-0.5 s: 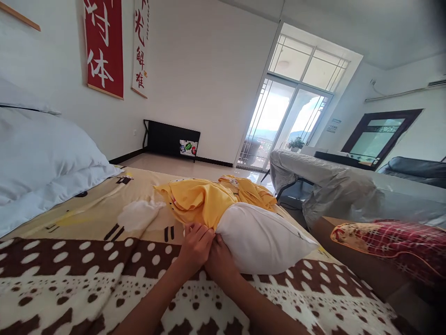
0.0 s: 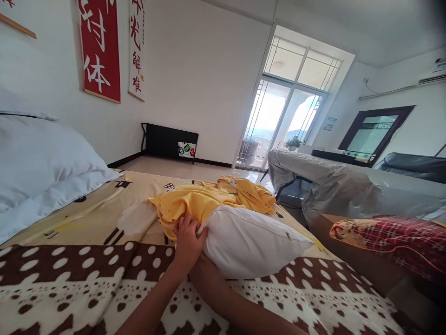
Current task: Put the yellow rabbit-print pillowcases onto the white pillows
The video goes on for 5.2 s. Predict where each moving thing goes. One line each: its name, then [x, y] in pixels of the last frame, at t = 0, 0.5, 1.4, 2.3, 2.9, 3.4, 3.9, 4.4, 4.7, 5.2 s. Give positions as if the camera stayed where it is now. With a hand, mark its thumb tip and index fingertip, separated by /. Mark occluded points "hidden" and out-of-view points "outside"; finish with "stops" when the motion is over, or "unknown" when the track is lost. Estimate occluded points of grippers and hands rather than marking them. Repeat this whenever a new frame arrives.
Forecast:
white pillow: [249, 242] [254, 240] [255, 237] [251, 219] [236, 235] [237, 231] [229, 234] [221, 237] stops
yellow rabbit-print pillowcase: [190, 205] [193, 204] [202, 198] [160, 199] [158, 200] [149, 206] [115, 230] [130, 216] [137, 207] [131, 215]
left hand: [204, 227]/[200, 232] [206, 233]/[207, 233] [193, 225]/[197, 221] [189, 238]/[193, 251] [195, 224]/[196, 226] [198, 229]/[203, 226] [189, 238]/[184, 248] [167, 242]/[169, 247] [182, 226]/[188, 216] [184, 228]/[185, 230]
right hand: [186, 264]/[181, 252] [192, 254]/[186, 247] [204, 251]/[198, 235] [189, 242]/[188, 246] [209, 264]/[207, 242] [200, 259]/[207, 228] unknown

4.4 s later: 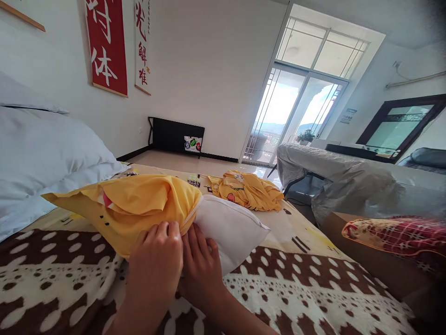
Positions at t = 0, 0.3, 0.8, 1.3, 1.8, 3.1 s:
white pillow: [226, 231] [228, 228] [228, 229] [233, 229] [236, 222] [235, 225]
yellow rabbit-print pillowcase: [136, 207] [142, 198] [137, 206] [151, 197] [160, 182] [162, 190]
left hand: [172, 233]/[174, 239] [187, 219]/[193, 209] [188, 220]/[189, 223] [206, 227]/[210, 227] [180, 213]/[185, 205] [213, 228]/[213, 225]
right hand: [173, 263]/[180, 232] [184, 251]/[188, 223] [178, 260]/[183, 231] [193, 236]/[191, 224] [195, 224]/[213, 202] [194, 270]/[190, 258]

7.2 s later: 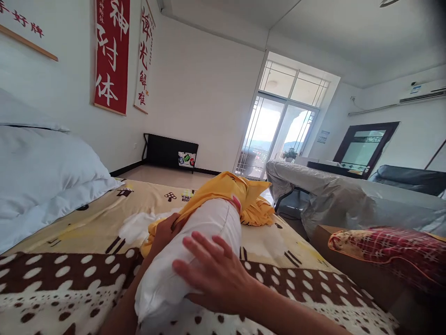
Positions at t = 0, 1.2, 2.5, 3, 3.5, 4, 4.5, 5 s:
white pillow: [202, 237] [207, 241] [193, 245] [220, 248] [226, 254] [226, 247] hidden hidden
yellow rabbit-print pillowcase: [220, 193] [209, 192] [182, 202] [194, 208] [225, 211] [225, 210] [241, 227] [234, 219]
left hand: [183, 220]/[183, 224] [185, 223]/[183, 226] [188, 225]/[191, 221] [207, 242]/[211, 239] [200, 245]/[211, 240] [190, 233]/[198, 233] [239, 274]/[243, 285] [212, 243]/[214, 247]
right hand: [179, 313]/[167, 276] [188, 222]/[188, 222] [196, 214]/[194, 205] [172, 295]/[170, 295] [203, 275]/[199, 272] [206, 261]/[204, 255] unknown

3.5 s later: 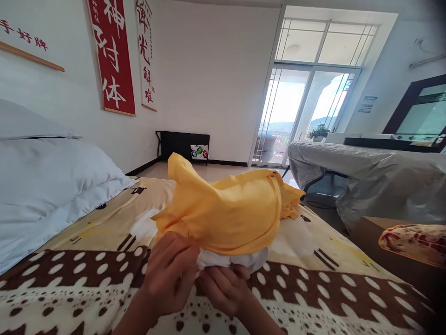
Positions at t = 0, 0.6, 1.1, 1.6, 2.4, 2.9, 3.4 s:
white pillow: [233, 260] [231, 253] hidden hidden hidden hidden [215, 271]
yellow rabbit-print pillowcase: [223, 212] [229, 208] [248, 230] [240, 218] [222, 214] [223, 227] [277, 225]
left hand: [191, 256]/[204, 251] [187, 237]/[196, 237] [244, 294]/[250, 309] [213, 249]/[215, 254] [208, 259]/[216, 258] [228, 303]/outside [186, 238]/[192, 242]
right hand: [205, 284]/[200, 281] [208, 269]/[203, 262] unknown

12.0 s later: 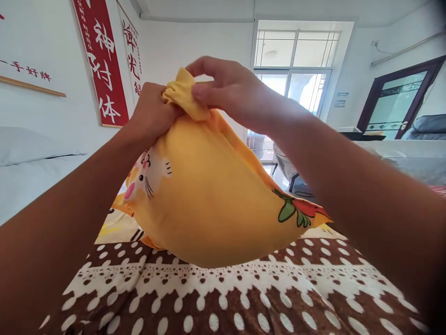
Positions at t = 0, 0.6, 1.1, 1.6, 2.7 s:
yellow rabbit-print pillowcase: [209, 191] [171, 183] [164, 182] [187, 158] hidden
left hand: [177, 96]/[184, 114] [138, 107]/[130, 113] unknown
right hand: [195, 89]/[183, 89] [240, 201]/[230, 190] [235, 137]/[230, 136] [260, 110]/[257, 114] unknown

